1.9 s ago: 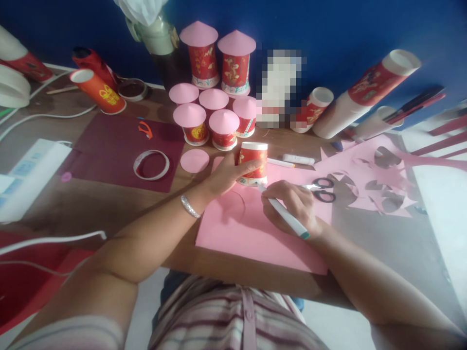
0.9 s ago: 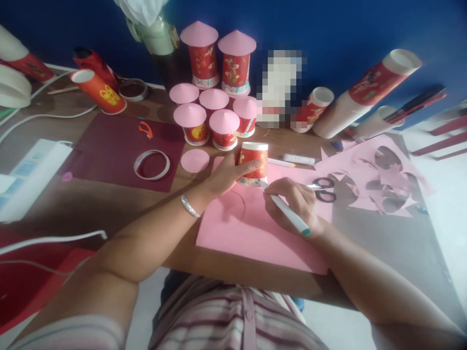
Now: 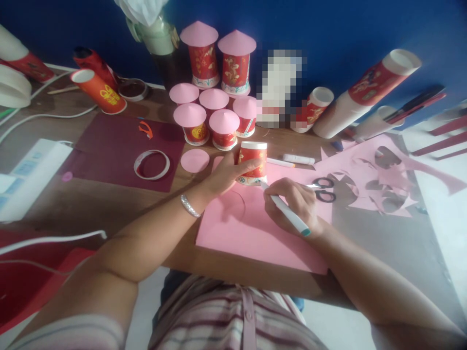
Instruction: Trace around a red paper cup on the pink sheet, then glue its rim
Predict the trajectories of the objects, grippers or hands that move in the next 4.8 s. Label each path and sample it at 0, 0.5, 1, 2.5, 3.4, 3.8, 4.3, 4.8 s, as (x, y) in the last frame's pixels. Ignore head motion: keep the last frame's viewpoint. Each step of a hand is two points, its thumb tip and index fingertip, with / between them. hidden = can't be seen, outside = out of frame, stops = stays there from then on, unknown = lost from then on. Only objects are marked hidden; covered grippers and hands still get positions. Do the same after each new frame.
right hand: (272, 191)/(267, 199) (271, 194)/(266, 201) (272, 193)/(267, 202) (270, 194)/(265, 200) (269, 192)/(266, 198) (270, 191)/(266, 199) (264, 197)/(259, 202) (265, 194)/(260, 200)

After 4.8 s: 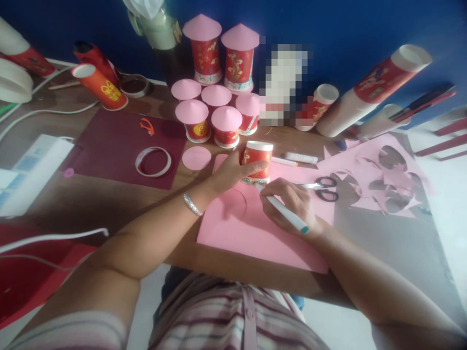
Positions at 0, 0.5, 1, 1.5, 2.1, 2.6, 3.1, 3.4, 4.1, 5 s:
right hand: (267, 193)/(263, 199) (268, 194)/(265, 201) (268, 194)/(264, 201) (267, 192)/(264, 198) (267, 195)/(263, 201) (269, 197)/(266, 205) (264, 202)/(260, 208) (265, 201)/(264, 207) (267, 193)/(266, 198) (268, 190)/(267, 196)

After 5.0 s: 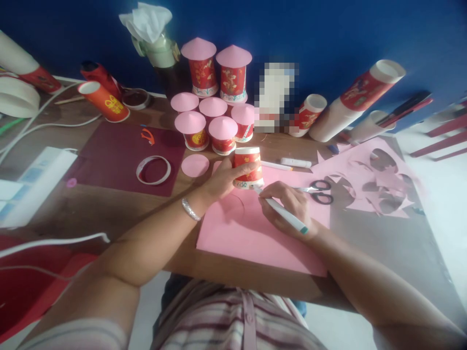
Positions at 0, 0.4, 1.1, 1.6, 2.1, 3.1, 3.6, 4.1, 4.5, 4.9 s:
white marker with green end: (282, 212) (283, 210) (286, 214) (281, 216) (281, 213) (283, 216) (283, 217) (285, 214) (284, 206) (282, 202)
left hand: (259, 162)/(254, 161) (260, 163)/(254, 161) (259, 162)/(253, 162) (261, 163)/(253, 162) (261, 163)/(254, 163) (261, 164)/(254, 162) (259, 163)/(252, 165) (259, 159)/(257, 155) (253, 159)/(257, 152) (249, 157)/(254, 155)
right hand: (264, 195)/(262, 200) (264, 194)/(263, 199) (267, 197)/(264, 203) (263, 199)/(261, 205) (264, 196)/(261, 201) (264, 199)/(261, 205) (264, 199)/(262, 206) (265, 197)/(262, 198) (268, 195)/(261, 191) (266, 194)/(259, 183)

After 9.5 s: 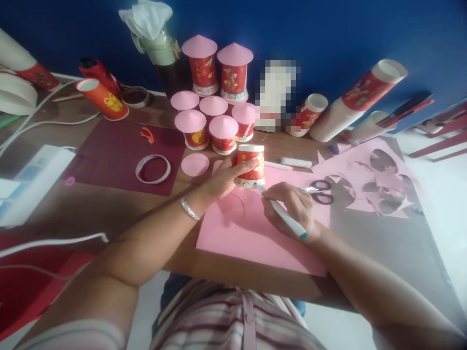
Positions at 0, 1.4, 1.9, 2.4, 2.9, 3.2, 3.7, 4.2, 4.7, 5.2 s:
right hand: (267, 196)/(263, 199) (265, 196)/(263, 202) (264, 197)/(262, 204) (265, 197)/(263, 202) (264, 197)/(262, 202) (264, 197)/(261, 201) (266, 195)/(263, 200) (271, 195)/(269, 196) (264, 207)/(261, 207) (266, 200)/(263, 202)

